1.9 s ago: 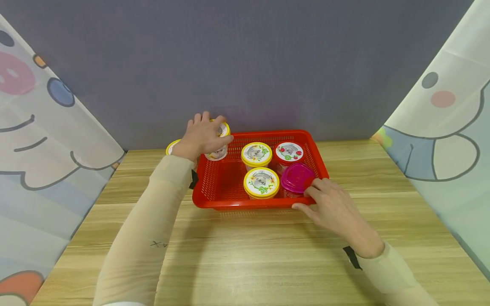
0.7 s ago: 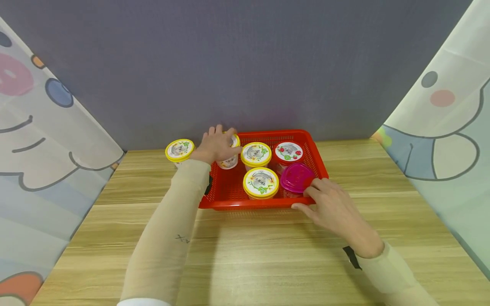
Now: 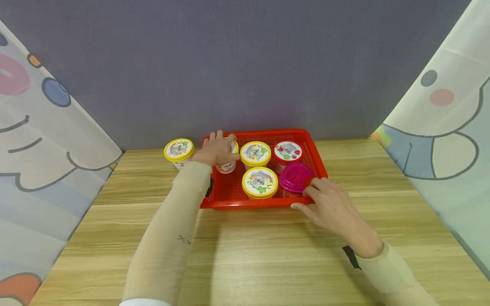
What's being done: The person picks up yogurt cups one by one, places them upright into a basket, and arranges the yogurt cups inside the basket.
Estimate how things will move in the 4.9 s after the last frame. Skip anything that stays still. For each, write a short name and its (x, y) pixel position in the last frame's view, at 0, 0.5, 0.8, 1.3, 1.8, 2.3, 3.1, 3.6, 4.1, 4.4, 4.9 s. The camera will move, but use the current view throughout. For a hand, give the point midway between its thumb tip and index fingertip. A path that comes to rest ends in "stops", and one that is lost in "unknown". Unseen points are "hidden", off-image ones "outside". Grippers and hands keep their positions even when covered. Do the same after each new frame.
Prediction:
left hand: (236, 148) (239, 152) (240, 153) (240, 153) (240, 142) (231, 135) (203, 129) (190, 134) (189, 143) (188, 144) (187, 148)

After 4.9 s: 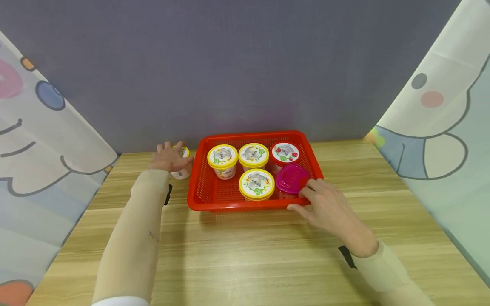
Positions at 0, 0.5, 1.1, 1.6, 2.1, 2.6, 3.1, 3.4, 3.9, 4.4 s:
yogurt cup with yellow lid: (179, 162) (177, 166) (174, 168) (173, 168) (171, 167) (173, 161) (179, 151) (187, 151) (203, 154) (212, 161)
left hand: (183, 150) (182, 153) (178, 157) (177, 156) (175, 155) (177, 150) (183, 140) (192, 141) (210, 146) (220, 154)

